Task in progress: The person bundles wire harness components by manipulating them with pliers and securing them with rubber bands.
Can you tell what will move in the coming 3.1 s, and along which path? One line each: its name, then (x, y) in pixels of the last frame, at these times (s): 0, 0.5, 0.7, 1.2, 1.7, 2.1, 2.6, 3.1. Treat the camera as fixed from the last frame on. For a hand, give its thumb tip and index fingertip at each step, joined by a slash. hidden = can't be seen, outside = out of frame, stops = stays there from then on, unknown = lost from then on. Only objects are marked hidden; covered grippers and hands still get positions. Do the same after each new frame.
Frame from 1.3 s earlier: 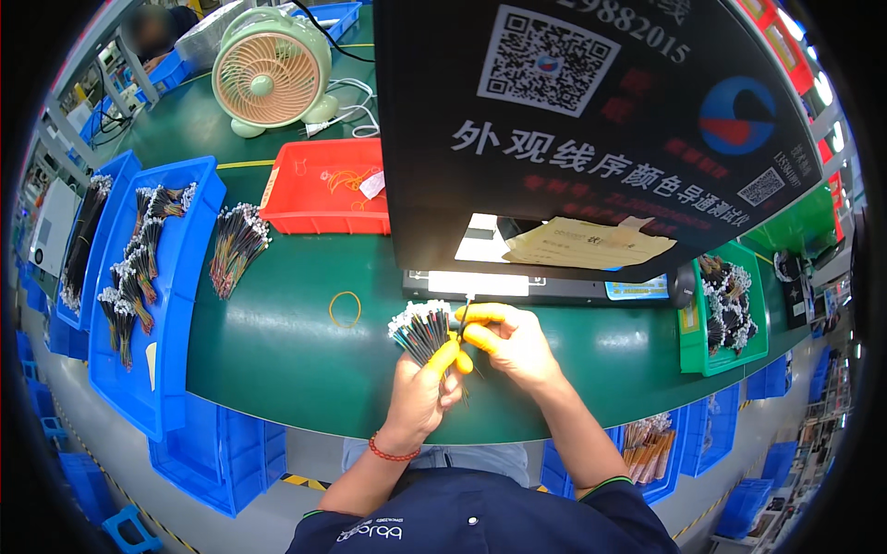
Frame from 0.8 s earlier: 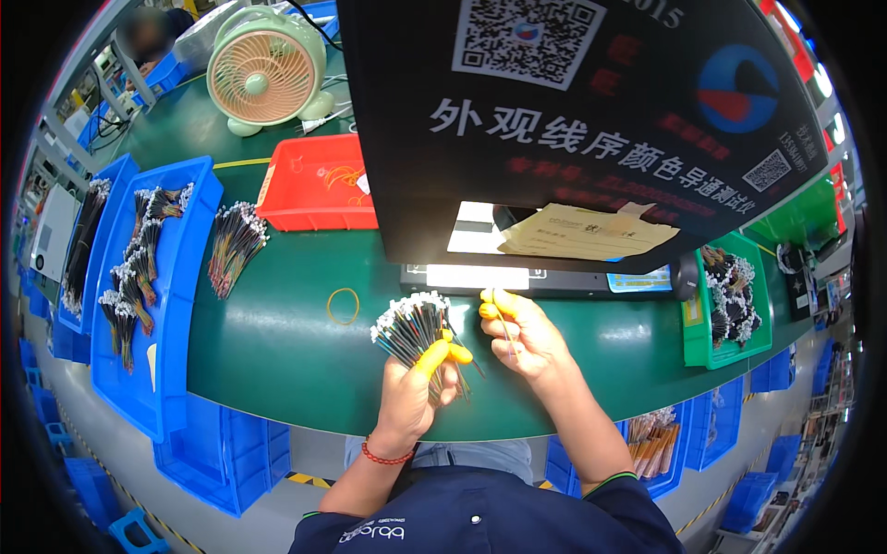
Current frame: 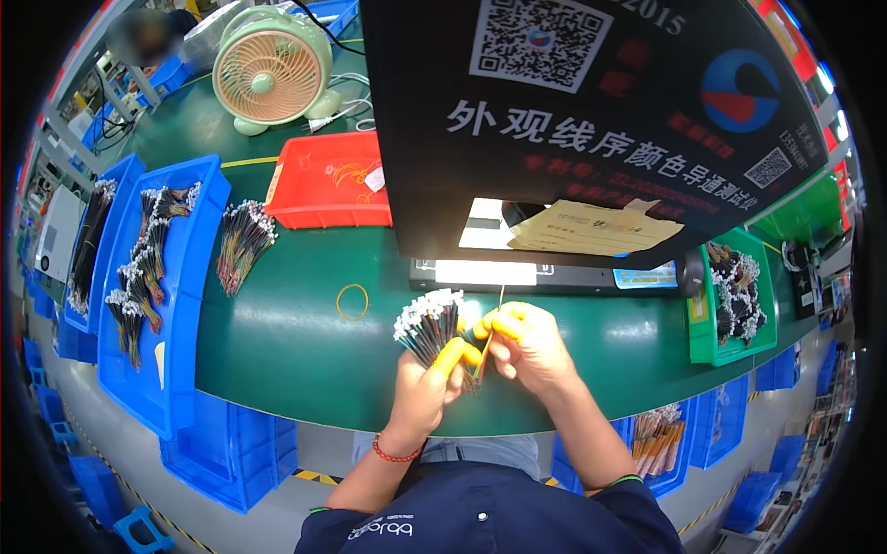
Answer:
single wire with white connector: hidden hidden hidden (468, 323) (510, 322) hidden hidden hidden
single wire with white connector: hidden hidden hidden hidden hidden (469, 320) (503, 325) (482, 329)
right hand: (498, 315)/(493, 328) (506, 286)/(501, 301) (504, 285)/(498, 301) (473, 323)/(473, 316) (511, 283)/(497, 294) (480, 308)/(469, 311) (511, 284)/(495, 293) (491, 304)/(479, 315)

